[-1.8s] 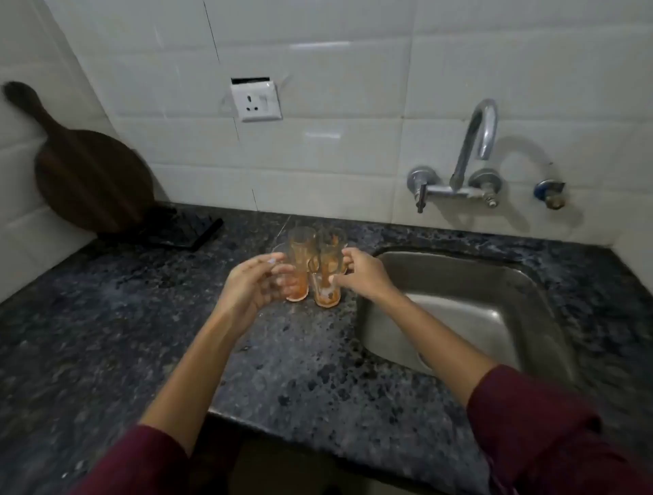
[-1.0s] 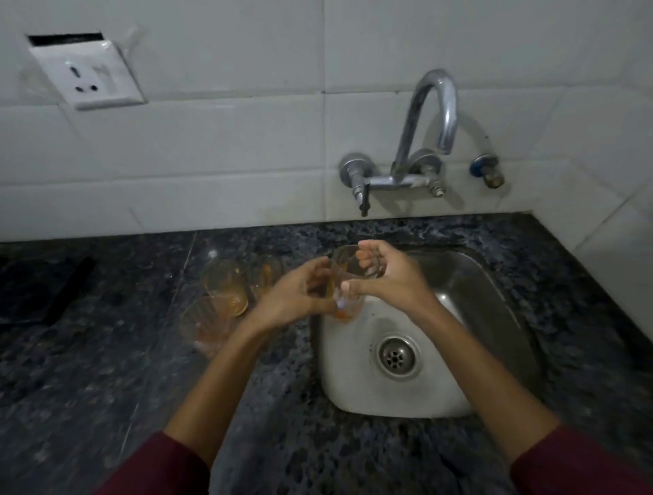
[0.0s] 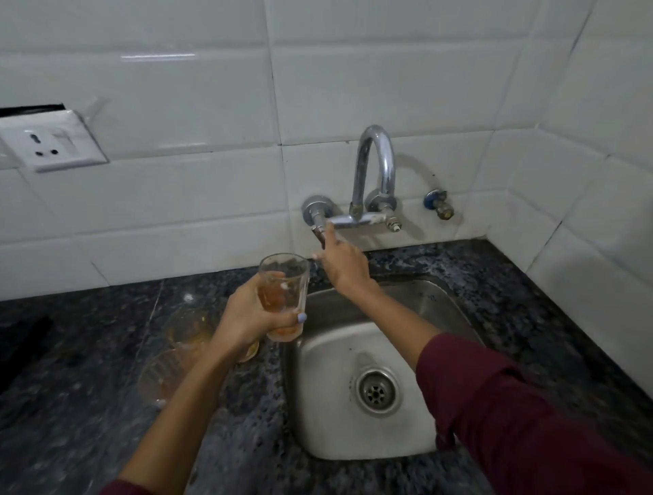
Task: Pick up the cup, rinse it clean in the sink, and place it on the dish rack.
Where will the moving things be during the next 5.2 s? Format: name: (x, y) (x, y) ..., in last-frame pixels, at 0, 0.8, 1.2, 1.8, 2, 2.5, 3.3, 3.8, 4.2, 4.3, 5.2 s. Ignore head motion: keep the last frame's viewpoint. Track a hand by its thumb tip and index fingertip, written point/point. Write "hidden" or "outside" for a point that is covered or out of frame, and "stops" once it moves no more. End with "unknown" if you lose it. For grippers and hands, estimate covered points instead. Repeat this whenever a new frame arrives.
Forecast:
small clear glass: (284, 297) (364, 296) (354, 298) (350, 293) (350, 292) (353, 291) (359, 303) (357, 304) (351, 319) (354, 340) (361, 353)
left hand: (306, 319)/(290, 281) (363, 304)/(348, 285) (346, 279)/(360, 291) (335, 268)/(347, 273) (332, 272)/(339, 275) (335, 271)/(339, 277) (346, 279)/(346, 280) (344, 276)/(346, 279) (338, 303)/(348, 313) (351, 312)/(357, 334) (375, 339)/(377, 352)
right hand: (318, 251)/(329, 221) (369, 285)/(368, 290) (369, 301)/(364, 299) (353, 291)/(345, 285) (352, 299)/(339, 289) (350, 290)/(337, 280) (376, 320)/(353, 310) (365, 323)/(339, 305) (370, 333)/(356, 321) (371, 342)/(360, 331) (380, 317)/(366, 323)

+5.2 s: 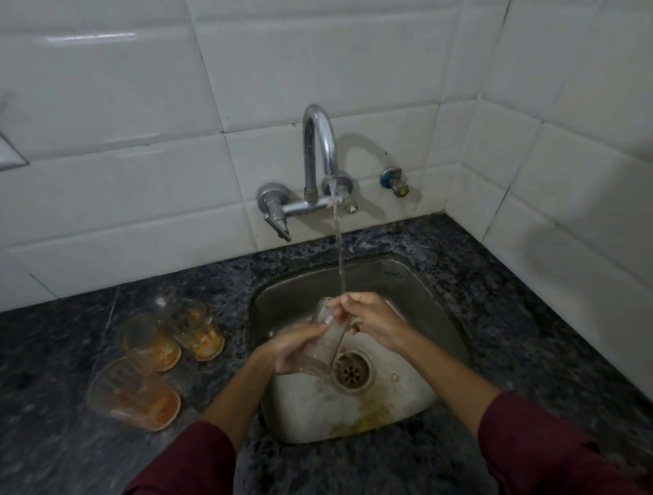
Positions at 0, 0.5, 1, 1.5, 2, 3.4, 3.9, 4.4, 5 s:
small clear glass: (324, 337) (335, 285) (332, 285) (333, 288) (331, 301) (339, 295) (348, 289) (343, 297) (347, 282)
left hand: (336, 322)/(342, 334) (354, 300)/(327, 269) (353, 301)/(321, 260) (350, 296)/(322, 260) (353, 300)/(328, 266) (327, 272)/(334, 275) (339, 282)/(341, 277) (352, 288)/(339, 255) (351, 293)/(315, 249)
right hand: (341, 299)/(328, 307) (342, 271)/(331, 278) (339, 266)/(332, 277) (338, 262)/(333, 276) (335, 268)/(327, 280) (327, 313)/(343, 263) (336, 320)/(343, 259) (336, 323)/(332, 279) (350, 314)/(350, 267)

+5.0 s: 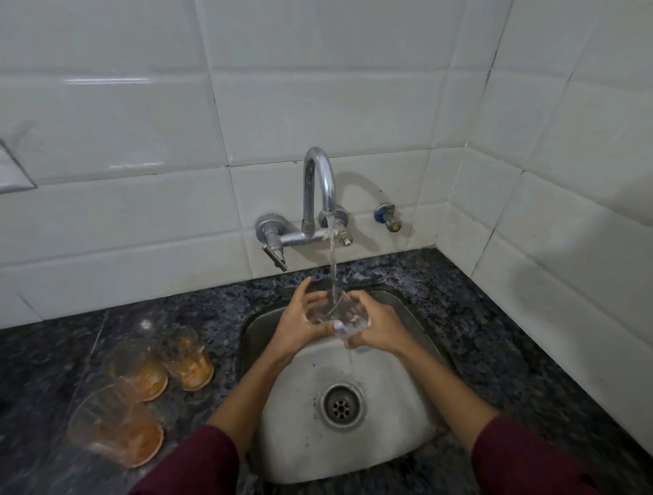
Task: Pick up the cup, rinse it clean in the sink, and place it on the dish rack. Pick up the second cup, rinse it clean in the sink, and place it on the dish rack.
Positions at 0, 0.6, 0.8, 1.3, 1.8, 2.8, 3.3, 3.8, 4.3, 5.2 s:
small clear glass: (341, 313) (355, 329) (363, 339) (329, 343) (23, 320) outside outside outside hidden hidden
tall ribbed clear glass: (116, 427) (116, 427) (116, 427) (116, 427) (116, 427) (116, 427) (116, 427) (160, 422) (263, 327) (320, 331)
left hand: (345, 325)/(310, 280) (284, 254)/(272, 252) (294, 299)/(285, 293) (344, 376)/(325, 339) outside outside (75, 480)/(75, 402) (187, 433)/(156, 388) (279, 333)/(262, 295) (322, 340)/(310, 308)
right hand: (343, 346)/(344, 299) (371, 346)/(368, 305) (366, 352)/(355, 308) (309, 364)/(326, 323) outside/(26, 285) outside (54, 339)/(57, 313) (269, 342)/(263, 330) (272, 257)/(285, 240) (323, 313)/(323, 322)

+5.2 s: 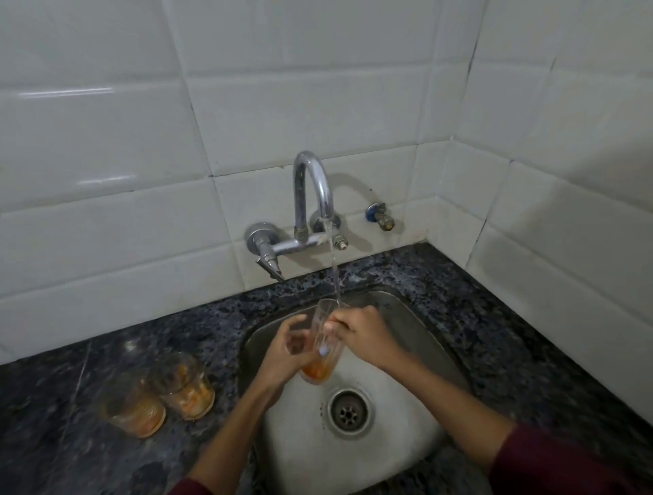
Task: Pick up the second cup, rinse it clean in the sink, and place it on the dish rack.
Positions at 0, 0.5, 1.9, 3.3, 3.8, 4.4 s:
tall ribbed clear glass: (325, 342) (309, 330) (311, 329) (314, 341) (315, 342) (328, 412)
left hand: (329, 352)/(312, 318) (296, 315)/(313, 322) (292, 308)/(299, 315) (298, 319)/(310, 330) (295, 324)/(303, 331) (329, 363)/(335, 380)
right hand: (327, 323)/(328, 332) (327, 327)/(320, 328) (340, 343)/(319, 340) (331, 354)/(312, 343) (329, 356)/(317, 348) (339, 375)/(332, 382)

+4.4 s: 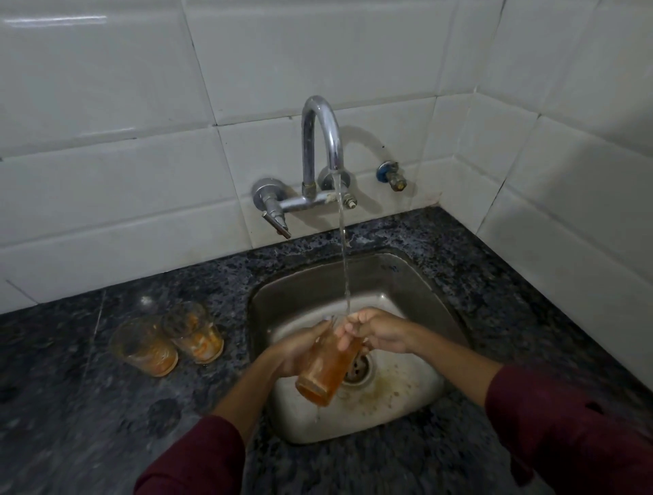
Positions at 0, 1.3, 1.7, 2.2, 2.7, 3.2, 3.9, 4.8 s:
tall ribbed clear glass: (331, 362) (337, 306) (332, 315) (335, 315) (335, 315) (337, 311) (342, 342) (344, 303)
left hand: (333, 318)/(338, 335) (362, 311)/(334, 275) (355, 322)/(340, 290) (356, 316)/(350, 291) (355, 308)/(352, 286) (360, 301)/(343, 274) (354, 301)/(362, 306) (335, 268)/(342, 276)
right hand: (343, 329)/(335, 335) (345, 278)/(332, 285) (346, 273)/(340, 288) (348, 272)/(341, 286) (353, 273)/(348, 286) (355, 272)/(347, 284) (347, 295)/(341, 301) (339, 332)/(334, 264)

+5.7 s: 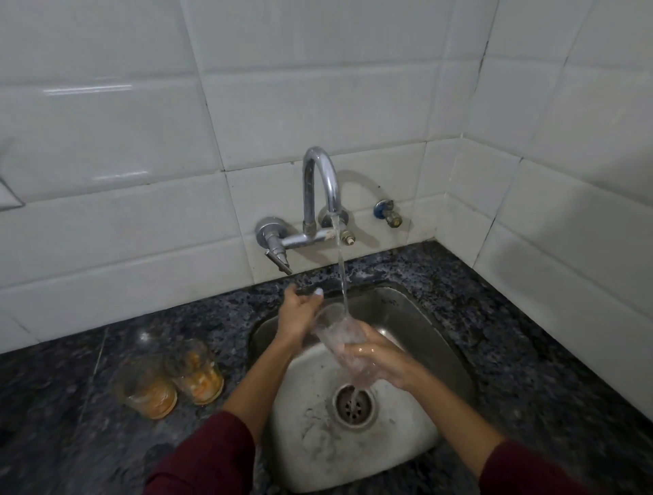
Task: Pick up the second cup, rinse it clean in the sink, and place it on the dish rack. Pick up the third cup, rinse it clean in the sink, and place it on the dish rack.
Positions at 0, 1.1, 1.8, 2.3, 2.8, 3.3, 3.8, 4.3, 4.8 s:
tall ribbed clear glass: (347, 345) (346, 339) (48, 338) outside outside outside stops
patterned clear glass: (146, 388) (146, 388) (146, 388) (146, 388) (146, 388) (146, 388) (146, 388) (149, 389) (121, 369)
left hand: (319, 289)/(298, 285) (367, 373)/(340, 344) (29, 413)/(32, 406) outside outside outside (151, 434)/(123, 395) (170, 385)/(107, 378) (149, 358)/(101, 340)
right hand: (337, 347)/(337, 323) (330, 354)/(351, 308) outside/(31, 306) outside outside outside (157, 352)/(154, 330) (239, 345)/(230, 329) (290, 302)/(287, 289)

